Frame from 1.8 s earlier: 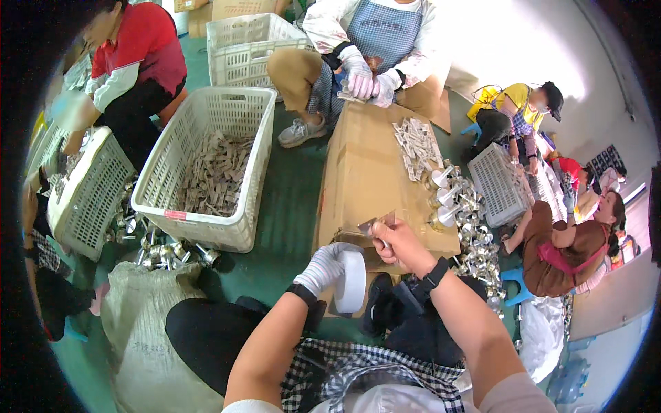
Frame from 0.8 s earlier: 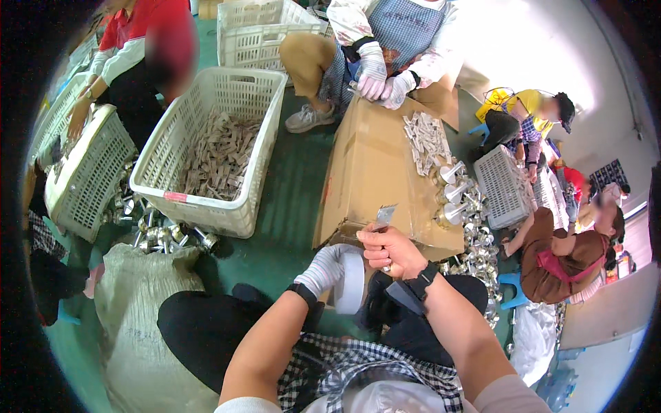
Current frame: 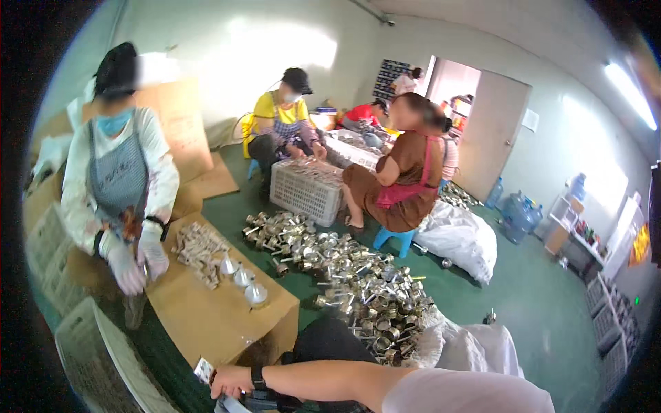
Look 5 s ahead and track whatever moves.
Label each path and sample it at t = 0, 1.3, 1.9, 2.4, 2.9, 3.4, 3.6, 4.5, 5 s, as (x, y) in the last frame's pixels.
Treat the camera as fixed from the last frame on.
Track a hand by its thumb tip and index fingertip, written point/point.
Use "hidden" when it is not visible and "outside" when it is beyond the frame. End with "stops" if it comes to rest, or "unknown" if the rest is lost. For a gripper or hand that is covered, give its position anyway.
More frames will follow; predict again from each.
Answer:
roll of clear tape: (231, 406) outside outside outside (194, 394) (154, 370) (155, 368) (172, 347) (163, 355)
serrated metal tape cutter: (206, 372) (214, 355) (228, 388) (233, 405) (216, 345) (246, 385) hidden hidden hidden
left hand: (218, 409)/(230, 399) (243, 408)/(239, 401) outside (259, 402)/(253, 394) (175, 384)/(172, 369) (132, 364)/(126, 358) (126, 363)/(130, 353) (145, 335)/(150, 331) (139, 348)/(143, 348)
right hand: (215, 400)/(220, 394) (213, 383)/(223, 384) (235, 405)/(244, 400) outside/(235, 399) (235, 397)/(221, 386) (254, 390)/(238, 388) (275, 412)/(265, 408) outside outside

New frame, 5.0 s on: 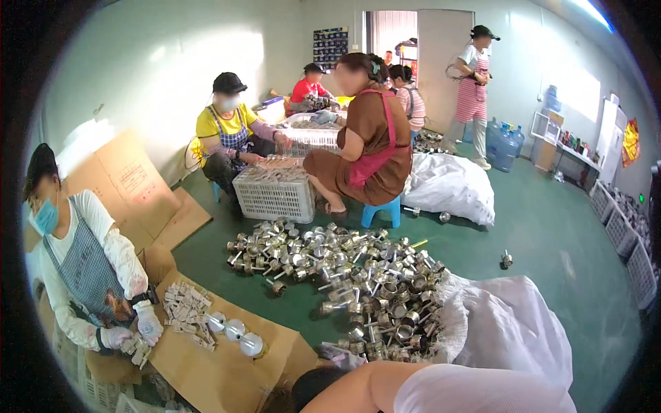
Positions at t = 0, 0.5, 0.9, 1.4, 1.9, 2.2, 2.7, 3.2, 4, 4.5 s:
left hand: outside outside outside/(181, 410) (186, 410)/(179, 404) (184, 407)/(185, 402) (188, 405)/(187, 400) (188, 405)/(185, 400) outside/(184, 403) (188, 405)/(181, 405) (191, 398)/(188, 391)

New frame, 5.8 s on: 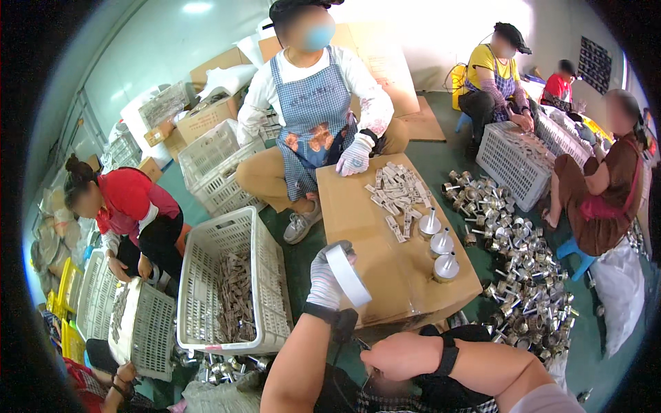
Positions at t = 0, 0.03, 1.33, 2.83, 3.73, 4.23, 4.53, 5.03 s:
roll of clear tape: (348, 275) (348, 274) (318, 275) (347, 276) (356, 366) (364, 362) (366, 357) (361, 362)
serrated metal tape cutter: (364, 346) (364, 346) hidden (368, 281) (378, 374) (385, 369) stops
left hand: (336, 251)/(343, 247) (337, 250)/(343, 247) (318, 261)/(320, 252) (334, 246)/(340, 243) (356, 333)/(366, 334) (357, 334)/(366, 331) (362, 337)/(366, 328) (352, 338)/(361, 334)
right hand: (386, 371)/(381, 364) (386, 371)/(381, 364) (359, 371)/(360, 363) (351, 301)/(362, 278) (363, 402)/(375, 392) (368, 383)/(380, 375) (371, 367)/(381, 360) (364, 375)/(376, 367)

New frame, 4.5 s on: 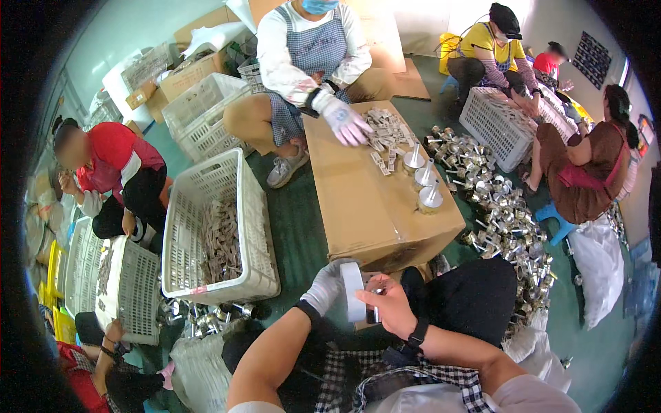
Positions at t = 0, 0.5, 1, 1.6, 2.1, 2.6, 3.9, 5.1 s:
serrated metal tape cutter: (373, 299) (370, 298) (375, 297) (402, 260) (390, 242) stops
right hand: (360, 297)/(369, 290) (353, 305)/(364, 298) (358, 303)/(367, 297) (392, 278)/(400, 257) (396, 260)/(390, 243) (400, 260)/(397, 249) stops

